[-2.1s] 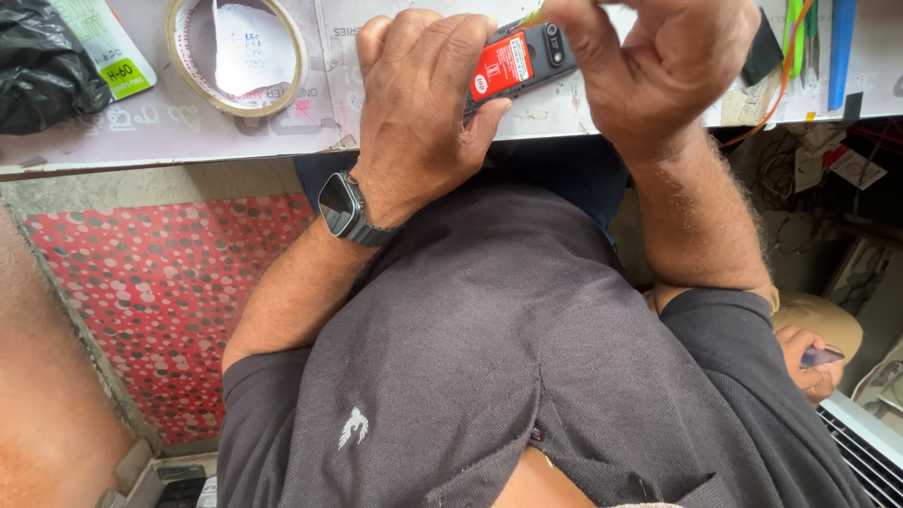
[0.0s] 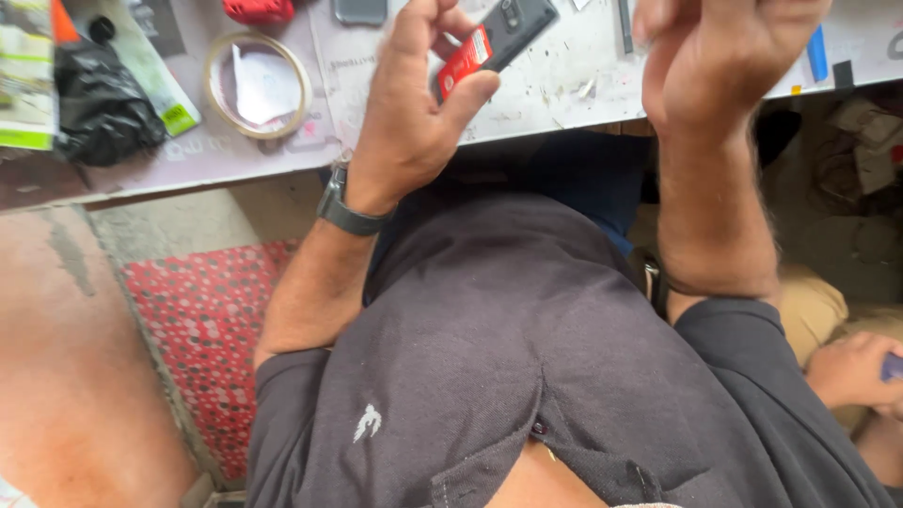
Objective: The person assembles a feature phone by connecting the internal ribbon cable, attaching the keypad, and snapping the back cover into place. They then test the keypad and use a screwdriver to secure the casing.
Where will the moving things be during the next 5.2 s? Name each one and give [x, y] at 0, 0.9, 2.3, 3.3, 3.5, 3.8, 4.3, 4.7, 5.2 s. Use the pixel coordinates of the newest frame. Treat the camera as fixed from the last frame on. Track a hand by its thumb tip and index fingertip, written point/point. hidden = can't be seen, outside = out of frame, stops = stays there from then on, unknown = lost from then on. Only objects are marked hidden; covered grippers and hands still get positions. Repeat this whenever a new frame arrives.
black feature phone: [492, 45] [462, 54] [471, 63] [469, 40] [462, 45] [452, 59] [457, 69] [460, 74] [458, 79]
green-gold screwdriver: hidden [546, 45] [540, 51] [540, 78] [538, 96] [544, 104] [549, 113] [549, 115] [550, 121]
left hand: [490, 78]/outside [426, 49]/[471, 21] [432, 58]/[483, 20] [432, 55]/outside [448, 57]/outside [432, 55]/outside [436, 70]/[424, 3] [437, 74]/[429, 9] [425, 84]/[427, 19]
right hand: outside [496, 75]/[488, 62] [503, 85]/[489, 62] [478, 104]/[495, 42] [457, 121]/[483, 33] [472, 139]/[467, 54] [472, 146]/[472, 62] [468, 149]/[477, 65] [467, 150]/[478, 68]

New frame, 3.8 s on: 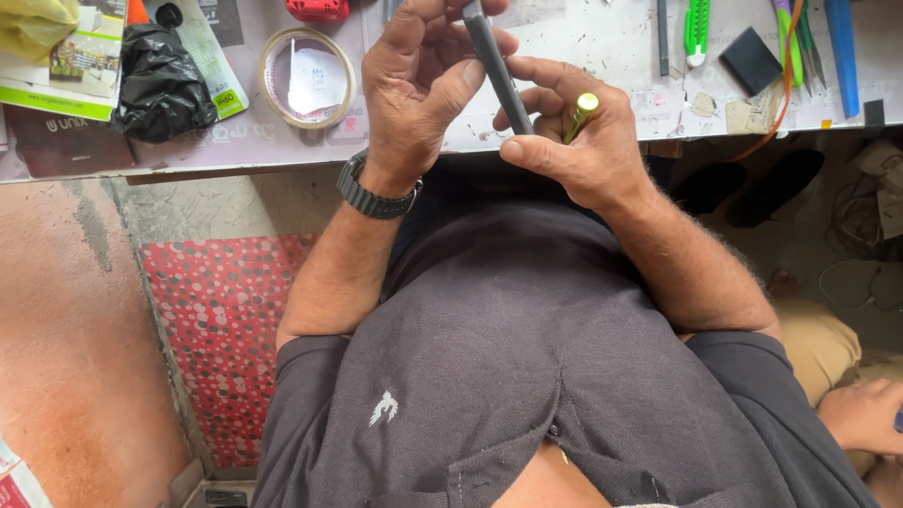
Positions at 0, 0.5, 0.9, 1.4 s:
black feature phone: [497, 68] [500, 78] [501, 83] [499, 87]
left hand: [478, 62]/[468, 5] [479, 77]/[477, 13] [480, 81]/[480, 19] [467, 89]/[478, 27]

